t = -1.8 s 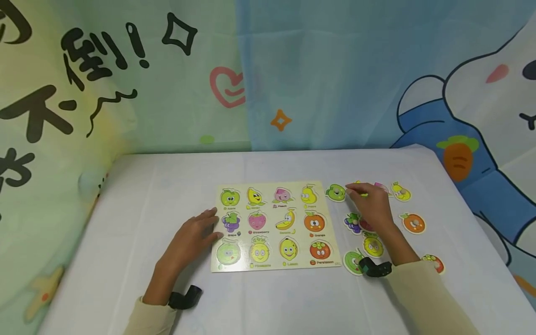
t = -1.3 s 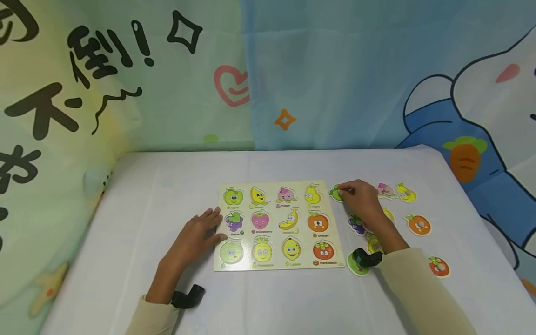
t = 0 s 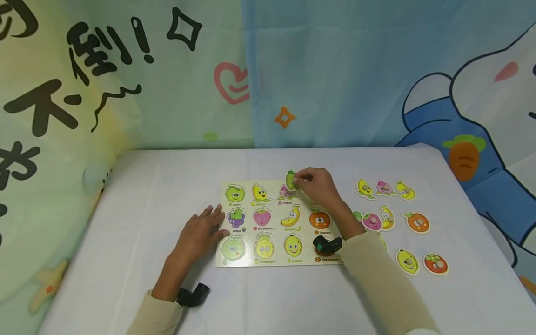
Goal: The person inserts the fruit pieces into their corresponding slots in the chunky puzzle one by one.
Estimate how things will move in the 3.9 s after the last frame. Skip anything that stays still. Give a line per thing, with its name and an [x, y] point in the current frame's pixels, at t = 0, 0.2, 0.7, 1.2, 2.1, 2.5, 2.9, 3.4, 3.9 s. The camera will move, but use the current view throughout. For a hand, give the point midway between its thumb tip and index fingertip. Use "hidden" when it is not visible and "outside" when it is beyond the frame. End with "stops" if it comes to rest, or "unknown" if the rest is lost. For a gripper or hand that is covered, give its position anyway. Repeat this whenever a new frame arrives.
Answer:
green apple puzzle piece: [291, 181] [278, 181] [256, 184] [244, 187] [235, 194] stops
right hand: [304, 178] [291, 179] [270, 182] [258, 185] [248, 189] [247, 191] [249, 189] [251, 188] [273, 180]

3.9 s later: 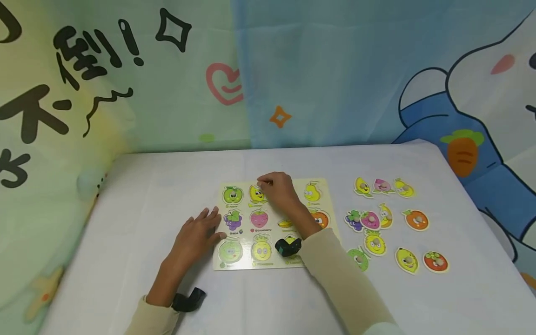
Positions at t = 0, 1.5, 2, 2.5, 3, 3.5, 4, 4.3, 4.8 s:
yellow mango puzzle piece: [363, 187] [363, 187] [361, 186] [359, 186] [351, 181] [333, 179] [313, 179] [307, 177] [296, 178]
right hand: [270, 181] [372, 176] [370, 182] [366, 183] [360, 177] [342, 178] [321, 178] [316, 176] [306, 179]

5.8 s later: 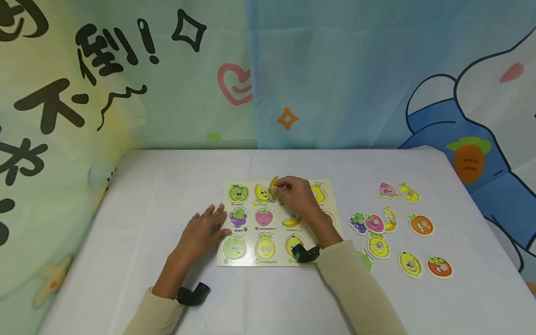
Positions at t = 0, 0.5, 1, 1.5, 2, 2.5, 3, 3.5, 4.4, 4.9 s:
yellow mango puzzle piece: [275, 186] [269, 186] [262, 189] stops
right hand: [285, 186] [281, 187] [273, 189] [271, 191] [271, 191] [271, 192] [272, 191] [286, 185] [336, 178] [370, 176]

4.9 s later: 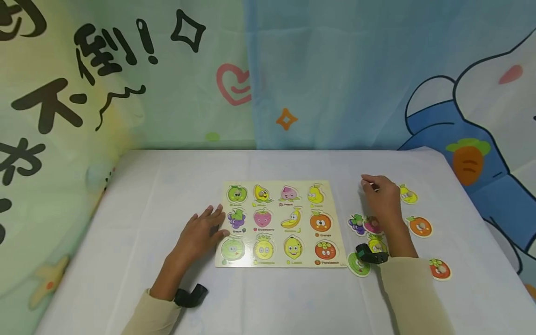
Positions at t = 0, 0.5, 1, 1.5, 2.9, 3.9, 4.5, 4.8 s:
pink peach puzzle piece: [386, 190] [386, 190] [384, 190] [384, 190] [359, 183] [317, 185] [298, 188] [294, 187]
right hand: [369, 177] [400, 181] [396, 187] [393, 187] [366, 181] [325, 183] [309, 187] [305, 187]

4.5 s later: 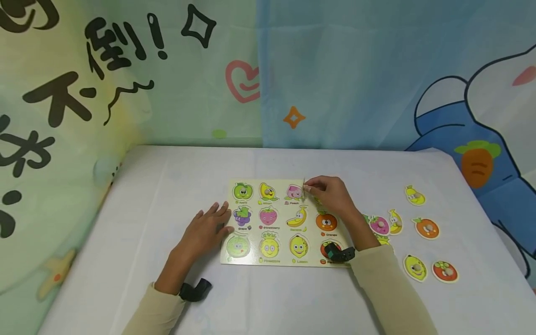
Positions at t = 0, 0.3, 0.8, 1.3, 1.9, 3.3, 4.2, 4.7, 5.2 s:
pink peach puzzle piece: [304, 187] [300, 186] [296, 189] stops
right hand: [315, 186] [311, 186] [305, 190] [303, 191] [303, 191] [330, 186] [376, 188] [396, 193] [420, 197]

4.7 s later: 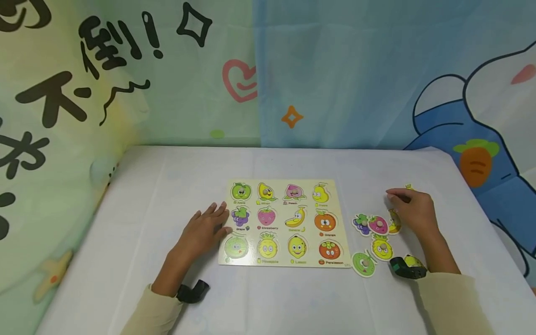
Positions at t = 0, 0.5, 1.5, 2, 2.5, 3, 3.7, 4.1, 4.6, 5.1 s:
yellow pear puzzle piece: [413, 193] [413, 193] [413, 194] [411, 194] [409, 193] [395, 186] [361, 189] [345, 190] [326, 190] [321, 192]
right hand: [395, 192] [419, 197] [424, 193] [420, 192] [418, 192] [403, 186] [370, 189] [355, 190] [337, 189] [333, 190]

